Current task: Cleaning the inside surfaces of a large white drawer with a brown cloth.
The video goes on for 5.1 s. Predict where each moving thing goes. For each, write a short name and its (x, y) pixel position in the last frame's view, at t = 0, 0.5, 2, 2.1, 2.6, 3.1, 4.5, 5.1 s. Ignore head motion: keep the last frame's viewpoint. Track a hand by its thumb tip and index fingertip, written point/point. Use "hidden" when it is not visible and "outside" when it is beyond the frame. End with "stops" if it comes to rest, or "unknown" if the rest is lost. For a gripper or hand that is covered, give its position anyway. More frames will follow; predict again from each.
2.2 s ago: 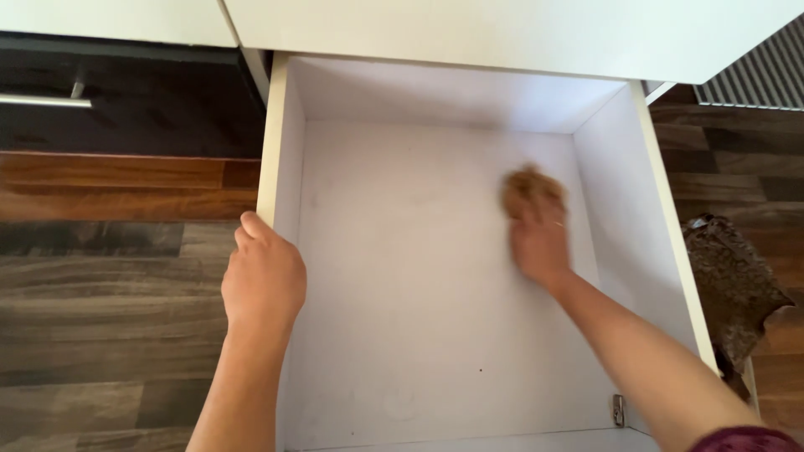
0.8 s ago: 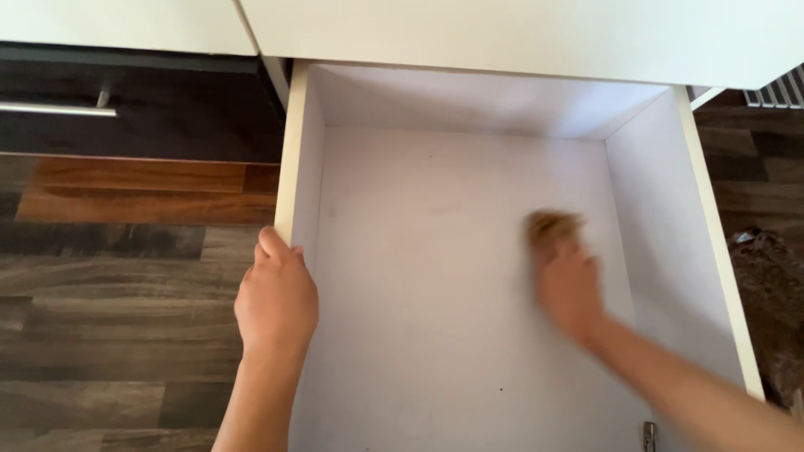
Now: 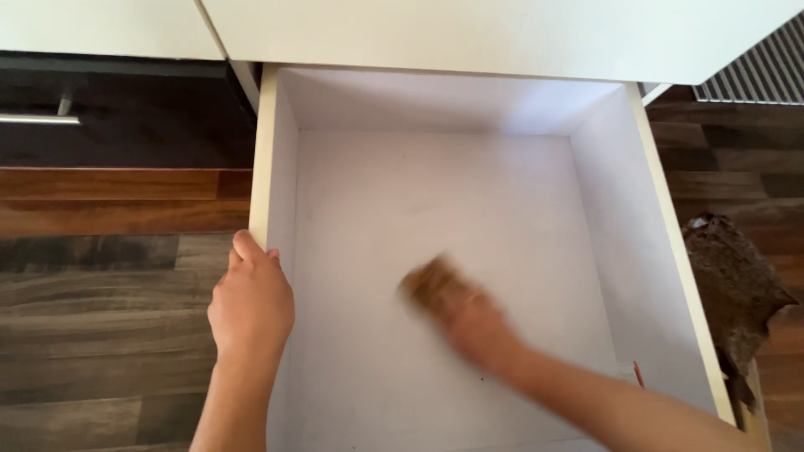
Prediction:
brown cloth: (432, 285) (427, 281) (462, 344) (470, 345) (436, 320) (651, 230) (552, 393) (556, 352)
left hand: (277, 254)/(247, 252) (276, 258)/(244, 257) (412, 277)/(422, 286) (411, 273)/(430, 296) (384, 263)/(392, 278) (392, 302)/(386, 286) (393, 305)/(388, 294) (396, 306)/(390, 294)
right hand: (465, 320)/(450, 295) (471, 294)/(456, 270) (474, 325)/(441, 312) (486, 310)/(436, 295) (512, 281)/(449, 288) (598, 248)/(617, 242) (542, 377)/(530, 353) (547, 336)/(544, 315)

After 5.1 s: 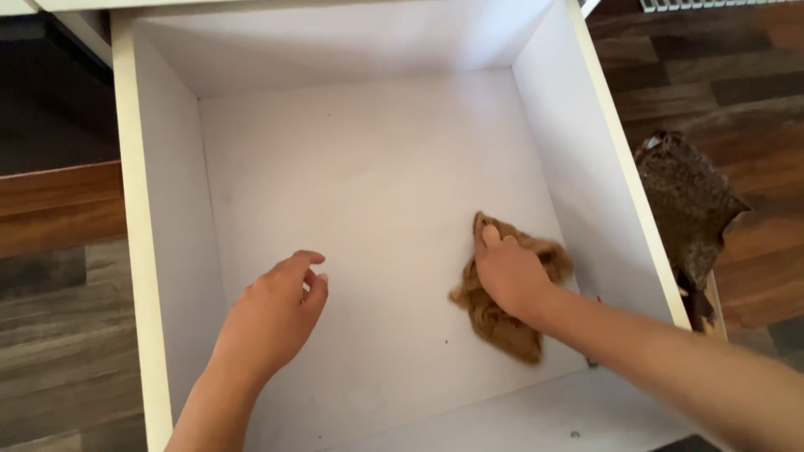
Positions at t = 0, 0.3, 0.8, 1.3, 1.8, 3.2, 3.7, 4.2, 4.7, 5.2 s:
brown cloth: (509, 289) (498, 312) (509, 295) (501, 326) (515, 285) (489, 279) (485, 285) (476, 287) (455, 306) (429, 228)
left hand: (317, 277)/(314, 264) (319, 275)/(316, 263) (322, 276)/(317, 263) (322, 277)/(316, 264) (325, 277)/(319, 265) (323, 281)/(316, 269) (323, 283)/(314, 270) (326, 281)/(317, 270) (325, 281)/(315, 274) (304, 311)/(300, 317)
right hand: (498, 275)/(494, 254) (488, 300)/(482, 281) (502, 279)/(487, 234) (483, 301)/(451, 278) (502, 266)/(459, 250) (465, 267)/(457, 260) (481, 268)/(450, 254) (467, 271)/(435, 245) (447, 260)/(424, 236) (416, 195)/(403, 161)

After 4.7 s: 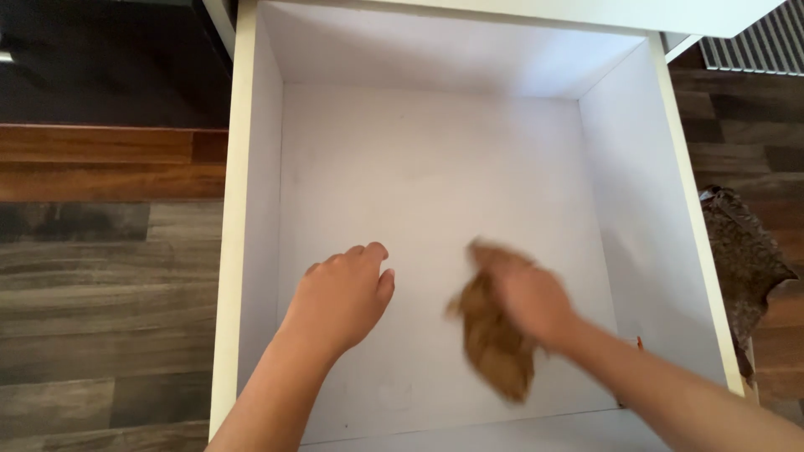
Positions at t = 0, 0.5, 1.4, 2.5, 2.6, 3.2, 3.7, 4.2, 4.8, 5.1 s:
brown cloth: (498, 321) (479, 242) (426, 278) (446, 221) (434, 245) (430, 216) (406, 167) (331, 208) (330, 225) (312, 214)
left hand: (386, 274)/(375, 267) (359, 300)/(352, 306) (363, 293)/(355, 284) (353, 288)/(355, 282) (351, 281)/(353, 257) (341, 274)/(329, 226) (335, 287)/(325, 252) (318, 301)/(310, 280) (324, 310)/(313, 283) (317, 308)/(313, 297)
right hand: (496, 276)/(476, 249) (472, 209)/(464, 175) (414, 244)/(383, 215) (431, 200)/(408, 165) (429, 202)/(401, 176) (406, 191)/(399, 150) (383, 136)/(367, 105) (290, 186)/(273, 128) (281, 221)/(284, 182) (285, 191)/(276, 160)

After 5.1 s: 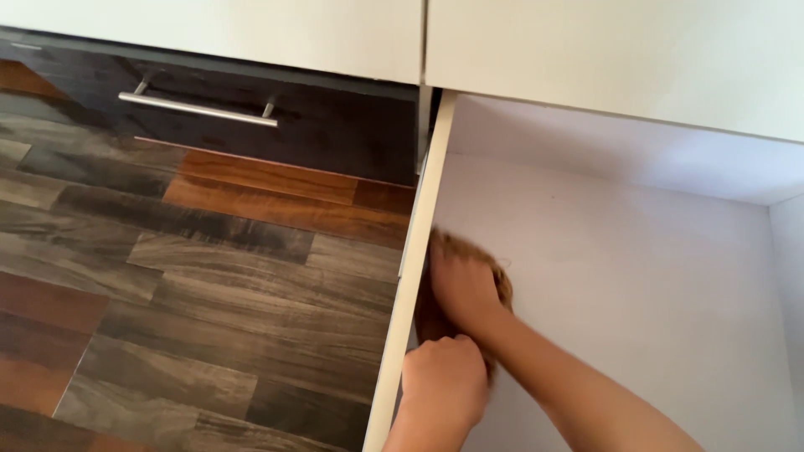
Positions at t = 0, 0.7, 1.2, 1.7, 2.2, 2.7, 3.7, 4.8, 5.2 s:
brown cloth: (465, 289) (494, 354) (473, 234) (643, 266) (474, 273) (671, 326) (615, 408) (597, 368) (633, 388)
left hand: (466, 385)/(461, 372) (462, 353)/(455, 345) (459, 353)/(455, 353) (462, 351)/(459, 338) (471, 340)/(461, 330) (459, 335)/(454, 334) (546, 366)/(558, 326) (502, 312)/(490, 309) (484, 321)/(477, 298)
right hand: (446, 263)/(443, 236) (429, 371)/(428, 354) (467, 191)/(463, 183) (659, 225)/(665, 210) (458, 254)/(465, 246) (674, 298)/(677, 296) (650, 347)/(586, 328) (650, 318)/(617, 326) (628, 331)/(598, 298)

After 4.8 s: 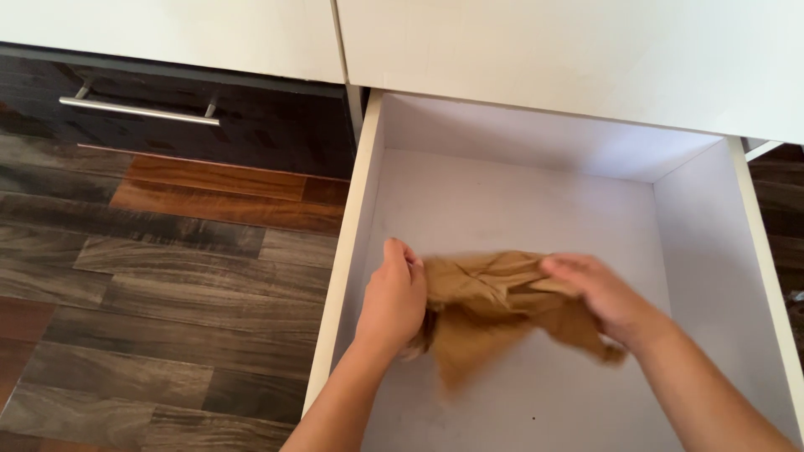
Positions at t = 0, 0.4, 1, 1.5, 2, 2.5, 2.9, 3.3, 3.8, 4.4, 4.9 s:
brown cloth: (502, 305) (526, 315) (502, 320) (496, 340) (477, 348) (487, 318) (468, 331) (594, 312) (510, 358) (603, 239) (427, 239)
left hand: (418, 262)/(410, 262) (405, 272)/(401, 255) (388, 267)/(390, 252) (387, 262)/(392, 251) (385, 253)/(392, 242) (381, 258)/(391, 244) (388, 258)/(394, 242) (374, 260)/(373, 212) (375, 255)/(353, 202) (377, 212)/(351, 224) (369, 214)/(343, 225)
right hand: (546, 262)/(526, 274) (520, 269)/(499, 246) (429, 351)/(412, 327) (418, 375)/(392, 353) (392, 405)/(386, 375) (411, 333)/(401, 311) (397, 353)/(385, 337) (573, 262)/(589, 239) (494, 390)/(483, 347) (595, 189)/(625, 181) (404, 226)/(399, 203)

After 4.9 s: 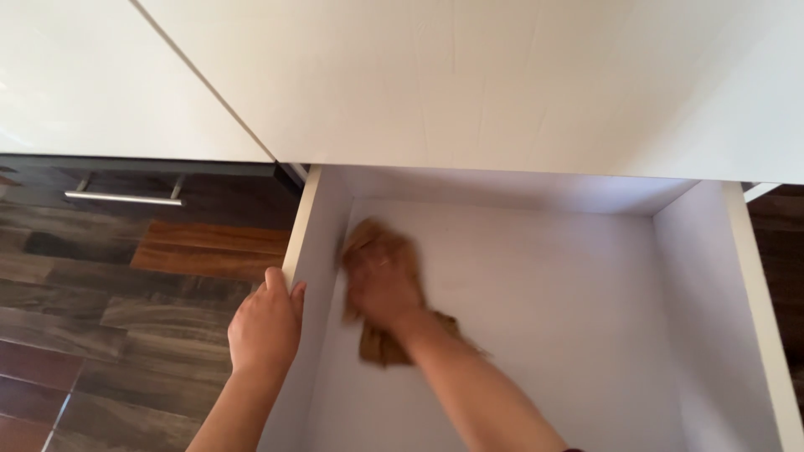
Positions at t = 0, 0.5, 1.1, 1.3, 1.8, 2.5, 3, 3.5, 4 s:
brown cloth: (387, 294) (574, 312) (579, 358) (563, 370) (512, 335) (298, 287) (320, 249) (331, 276) (280, 324)
left hand: (302, 286)/(278, 299) (302, 292)/(279, 297) (304, 278)/(279, 274) (309, 266)/(277, 244) (303, 249)/(304, 244) (272, 228)/(293, 229) (282, 221)/(312, 243) (278, 226)/(320, 235) (263, 212)/(316, 232)
right hand: (360, 284)/(359, 258) (583, 250)/(602, 237) (544, 321)/(565, 286) (536, 381)/(546, 323) (493, 331)/(503, 293) (315, 313)/(292, 278) (314, 243)/(304, 208) (325, 242)/(315, 224) (313, 349)/(287, 308)

